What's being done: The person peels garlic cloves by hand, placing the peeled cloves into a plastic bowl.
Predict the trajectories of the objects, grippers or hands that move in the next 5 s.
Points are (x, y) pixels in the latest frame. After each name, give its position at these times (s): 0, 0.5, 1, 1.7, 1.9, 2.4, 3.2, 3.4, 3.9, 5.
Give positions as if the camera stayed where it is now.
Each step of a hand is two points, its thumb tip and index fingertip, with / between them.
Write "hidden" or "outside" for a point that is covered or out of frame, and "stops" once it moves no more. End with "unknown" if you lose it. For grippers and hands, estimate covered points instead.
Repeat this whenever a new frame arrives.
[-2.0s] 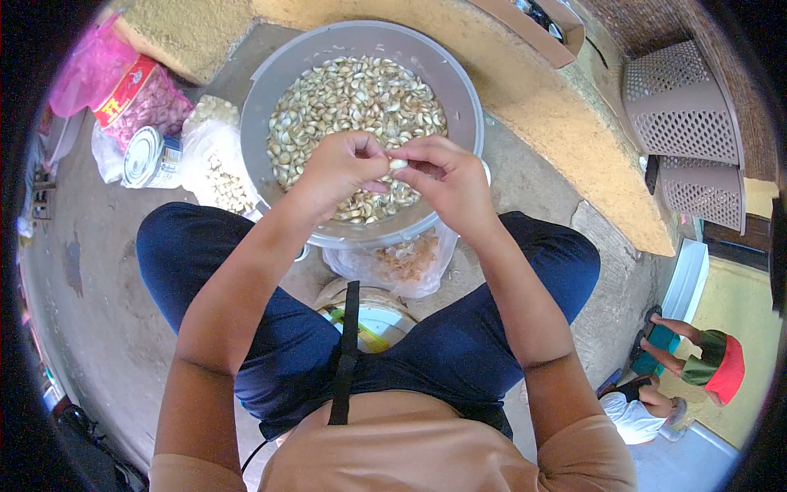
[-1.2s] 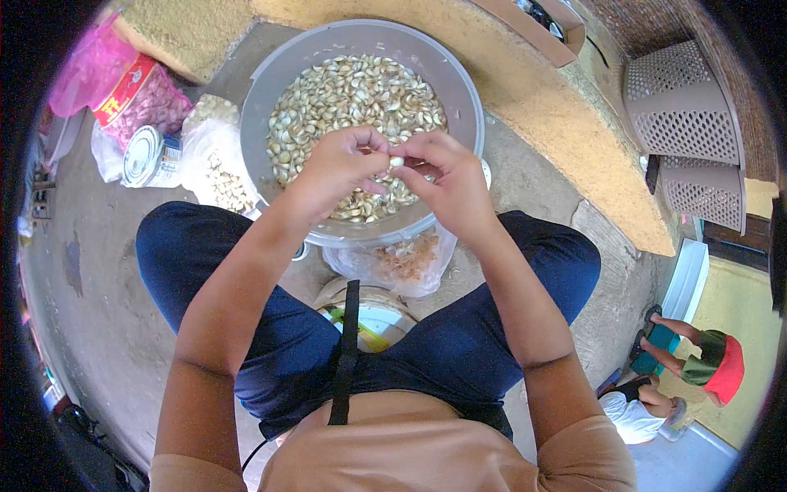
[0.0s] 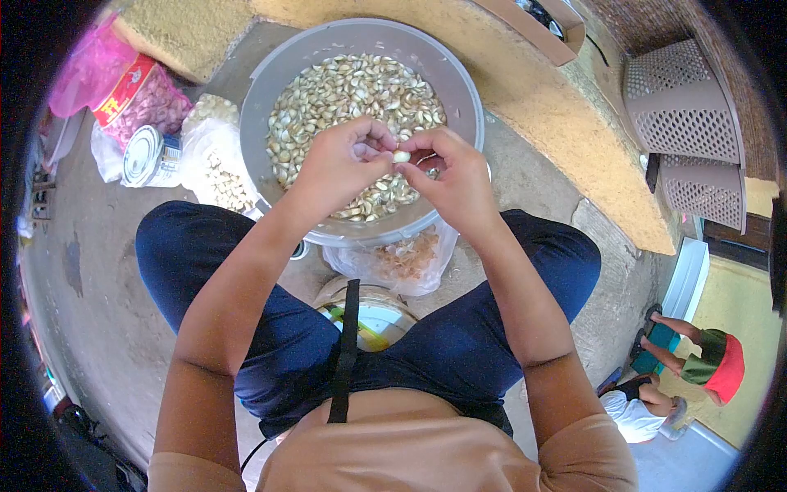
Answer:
left hand: (389, 160)/(390, 148) (387, 169)/(382, 164) (393, 164)/(389, 165) (388, 170)/(387, 161) (385, 173)/(382, 166) (386, 162)/(385, 163) (384, 171)/(380, 167) (386, 174)/(380, 171) (387, 159)/(386, 161) (390, 158)/(387, 151)
right hand: (403, 166)/(407, 148) (405, 171)/(402, 152) (402, 170)/(396, 150) (405, 166)/(396, 151) (400, 167)/(392, 154) (405, 162)/(395, 147) (398, 171)/(392, 151) (399, 171)/(391, 154) (400, 163)/(394, 143) (401, 167)/(401, 137)

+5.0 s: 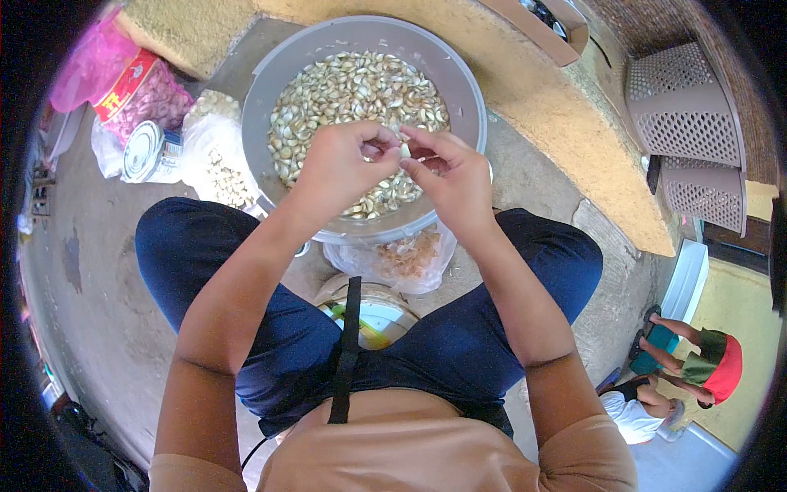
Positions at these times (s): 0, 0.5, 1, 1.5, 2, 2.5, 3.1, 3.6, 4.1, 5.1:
right hand: (407, 164)/(407, 134) (404, 167)/(411, 138) (410, 170)/(418, 137) (413, 171)/(413, 131) (407, 167)/(400, 146) (414, 157)/(398, 138) (415, 154)/(396, 144) (413, 153)/(394, 146) (423, 144)/(400, 138) (414, 151)/(404, 136)

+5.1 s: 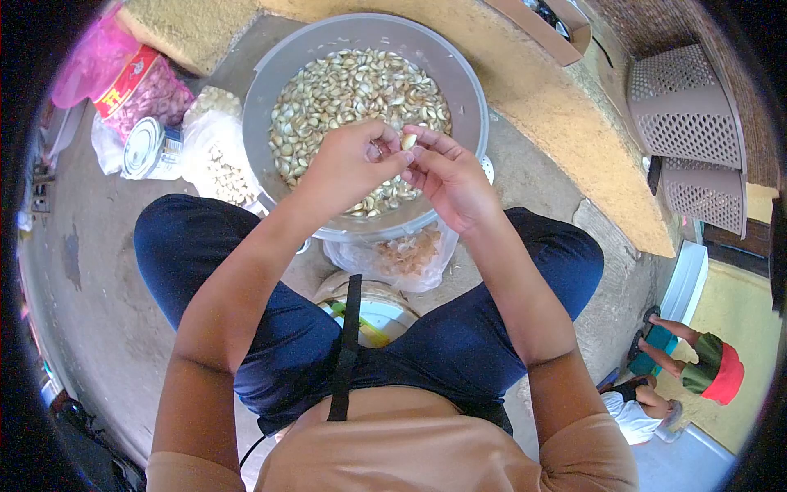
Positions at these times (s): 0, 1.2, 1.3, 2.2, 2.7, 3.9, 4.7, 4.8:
white garlic clove: (408, 141) (439, 130) (432, 135) hidden hidden hidden hidden hidden
left hand: (406, 160)/(395, 154) (385, 211)/(383, 206) (395, 234)/(393, 229) (418, 259)/(427, 248) (404, 257)/(406, 253) (315, 150)/(308, 142) (359, 198)/(357, 191) (372, 188)/(369, 186)
right hand: (417, 148)/(407, 133) (436, 133)/(434, 123) (431, 138)/(429, 127) (259, 170)/(268, 167) (361, 165)/(362, 160) (453, 108)/(451, 102) (441, 110)/(439, 103) (441, 113)/(439, 104)

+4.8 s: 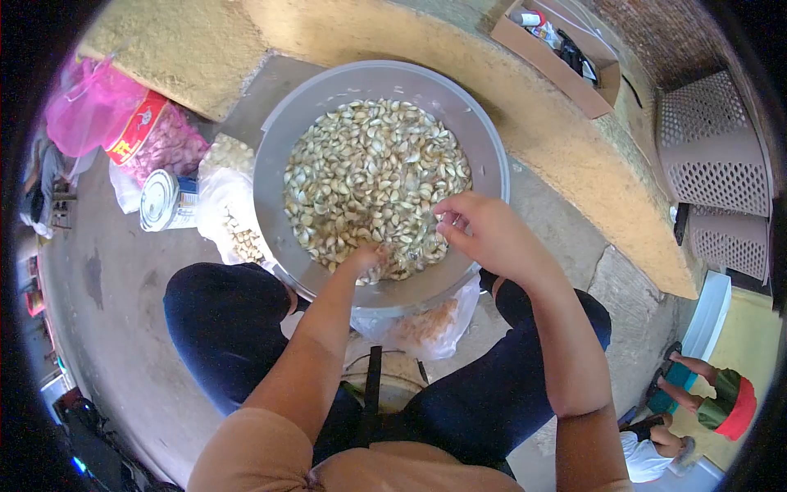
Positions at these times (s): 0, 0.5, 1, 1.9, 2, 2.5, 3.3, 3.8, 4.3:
handful of unpeeled garlic cloves: hidden (406, 239) (372, 277) (377, 295) (385, 304) (384, 304) (387, 292) (384, 302) (391, 293)
left hand: (386, 259)/(384, 256) (399, 220)/(407, 213) (366, 248)/(387, 245) (371, 264)/(396, 269) (374, 266)/(398, 273) (382, 274)/(391, 266) (381, 271)/(392, 251) (385, 282)/(399, 265) (384, 280)/(408, 259)
right hand: (444, 230)/(444, 214) (446, 225)/(443, 204) (380, 302)/(395, 261) (385, 294)/(386, 281) (389, 287)/(389, 276) (407, 268)/(405, 260) (423, 268)/(417, 252) (401, 305)/(395, 280) (429, 265)/(427, 260)

